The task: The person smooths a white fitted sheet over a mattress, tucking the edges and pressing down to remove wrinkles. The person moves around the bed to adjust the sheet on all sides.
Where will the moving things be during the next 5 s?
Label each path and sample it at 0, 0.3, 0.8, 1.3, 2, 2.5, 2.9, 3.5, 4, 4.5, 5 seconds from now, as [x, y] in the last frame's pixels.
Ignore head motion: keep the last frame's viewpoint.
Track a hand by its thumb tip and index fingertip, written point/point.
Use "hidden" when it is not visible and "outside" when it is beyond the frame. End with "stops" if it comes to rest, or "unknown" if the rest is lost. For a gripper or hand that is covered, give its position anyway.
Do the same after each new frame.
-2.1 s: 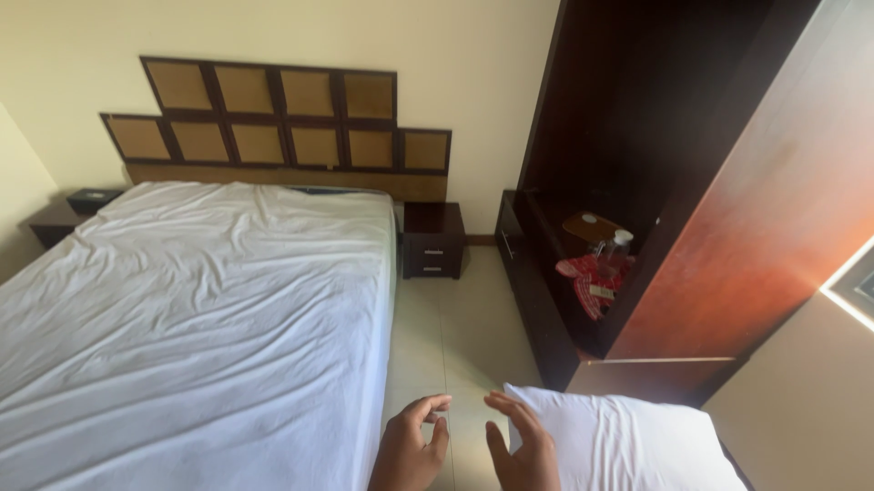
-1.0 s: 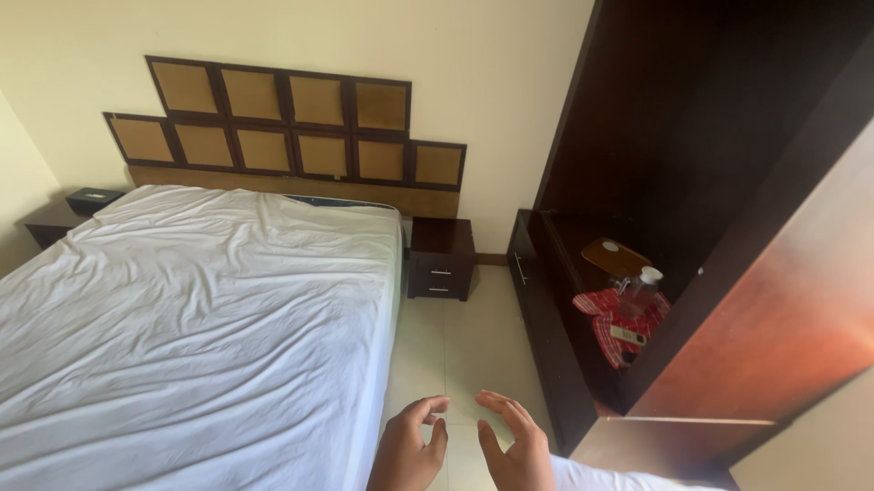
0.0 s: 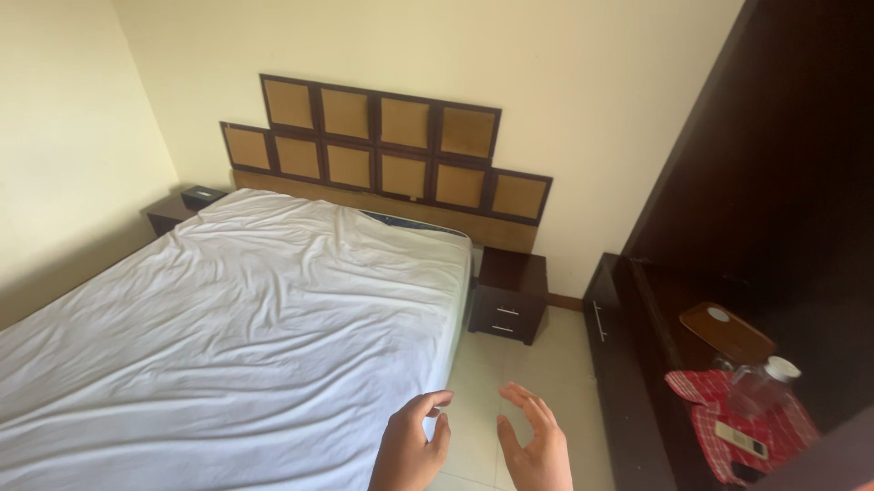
left hand: [444, 418]/[449, 393] [414, 394]/[419, 370] [459, 337]/[460, 319] [508, 311]/[506, 297] [487, 285]/[487, 274] [473, 275]/[472, 264] [485, 256]/[481, 245] [481, 239]/[476, 231] [446, 209]/[442, 203] [399, 204]/[392, 196] [388, 202]/[377, 198]
right hand: [502, 422]/[501, 391] [470, 397]/[470, 370] [502, 336]/[500, 317] [541, 310]/[537, 294] [513, 289]/[510, 273] [501, 277]/[496, 261] [507, 256]/[501, 244] [497, 237]/[489, 228] [464, 214]/[457, 204] [423, 206]/[415, 196] [396, 195]/[385, 186]

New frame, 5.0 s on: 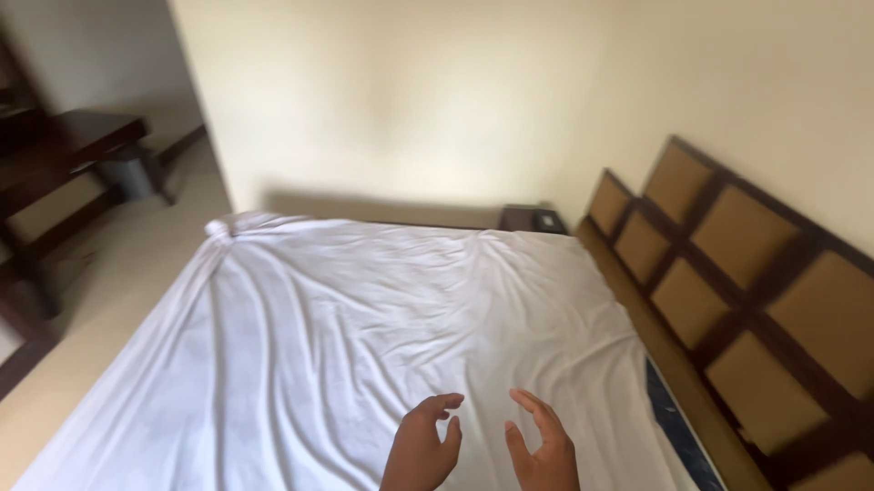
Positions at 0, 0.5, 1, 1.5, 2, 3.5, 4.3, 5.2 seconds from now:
left hand: [454, 422]/[457, 396] [413, 468]/[413, 439] outside outside outside outside [669, 476]/[648, 447] outside/[642, 490]
right hand: [509, 426]/[512, 395] [464, 462]/[460, 429] outside outside outside outside [717, 469]/[717, 447] outside/[683, 482]

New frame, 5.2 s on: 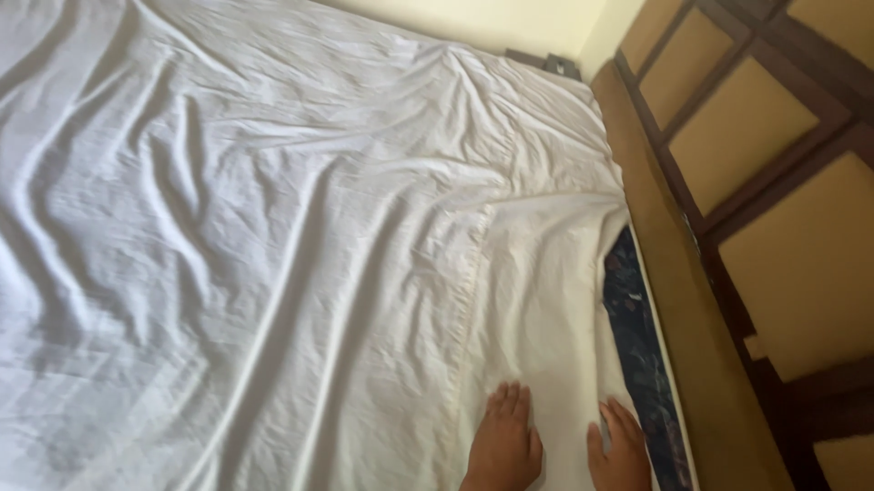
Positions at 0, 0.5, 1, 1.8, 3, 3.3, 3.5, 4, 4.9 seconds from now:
left hand: [532, 437]/[522, 394] [541, 435]/[530, 386] [544, 442]/[531, 392] [551, 466]/[536, 410] outside/[547, 449] outside/[553, 454] outside/[572, 465] outside/[587, 477] outside
right hand: [593, 426]/[604, 407] [582, 430]/[599, 402] [601, 448]/[608, 417] [637, 483]/[647, 446] outside/[668, 469] outside/[668, 469] outside/[657, 469] outside/[656, 475] outside

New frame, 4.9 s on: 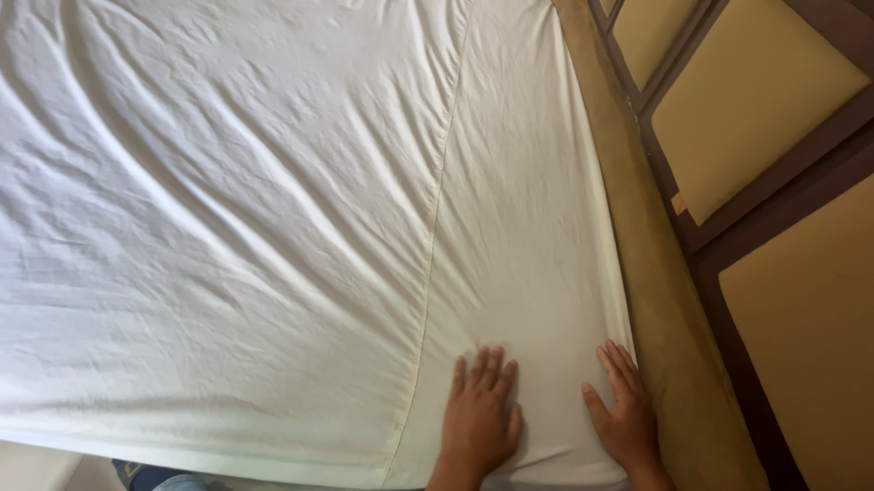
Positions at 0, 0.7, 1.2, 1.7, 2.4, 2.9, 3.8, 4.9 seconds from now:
left hand: [519, 408]/[509, 359] [510, 424]/[491, 369] [500, 417]/[498, 385] [508, 428]/[503, 395] [516, 434]/[510, 401] [564, 423]/[564, 383] [594, 423]/[599, 382] [607, 346]/[606, 306]
right hand: [586, 384]/[601, 347] [534, 395]/[543, 362] [511, 398]/[520, 366] [525, 407]/[523, 380] [540, 410]/[537, 382] [577, 419]/[612, 391] [594, 421]/[622, 402] [578, 381]/[603, 350]

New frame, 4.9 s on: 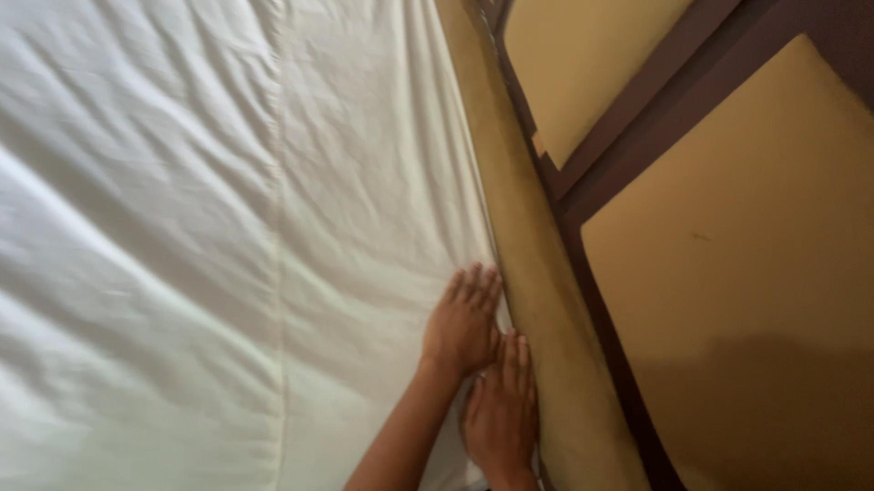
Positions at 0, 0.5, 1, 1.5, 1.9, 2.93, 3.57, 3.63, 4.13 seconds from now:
left hand: [503, 324]/[497, 279] [505, 325]/[497, 276] [434, 387]/[433, 337] [278, 425]/[257, 373] [237, 419]/[219, 371] [267, 417]/[240, 379] [267, 414]/[241, 380] [269, 410]/[245, 379] [158, 438]/[113, 411]
right hand: [476, 376]/[497, 335] [477, 373]/[502, 334] [473, 375]/[493, 337] [407, 373]/[404, 346] [265, 413]/[247, 377] [295, 401]/[288, 369] [306, 392]/[301, 364] [313, 390]/[309, 364] [245, 391]/[238, 359]

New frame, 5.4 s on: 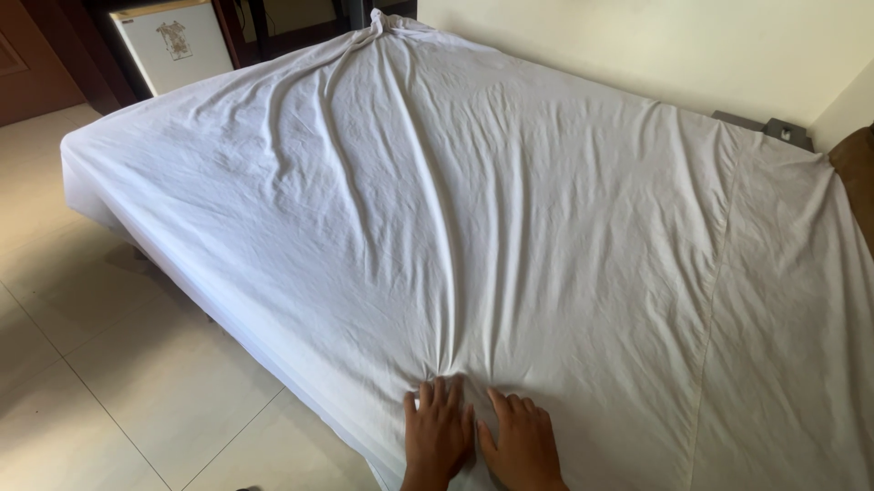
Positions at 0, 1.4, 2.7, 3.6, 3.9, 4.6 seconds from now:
white fitted sheet: [478, 232] [478, 232] [478, 232] [478, 232] [478, 232] [418, 197]
left hand: [469, 408]/[455, 372] [429, 380]/[417, 342] [449, 386]/[421, 342] [446, 391]/[418, 347] [445, 388]/[417, 345] [364, 315]/[348, 280]
right hand: [480, 427]/[492, 394] [477, 418]/[489, 378] [465, 429]/[486, 379] [473, 432]/[487, 383] [472, 424]/[487, 381] [393, 336]/[403, 306]

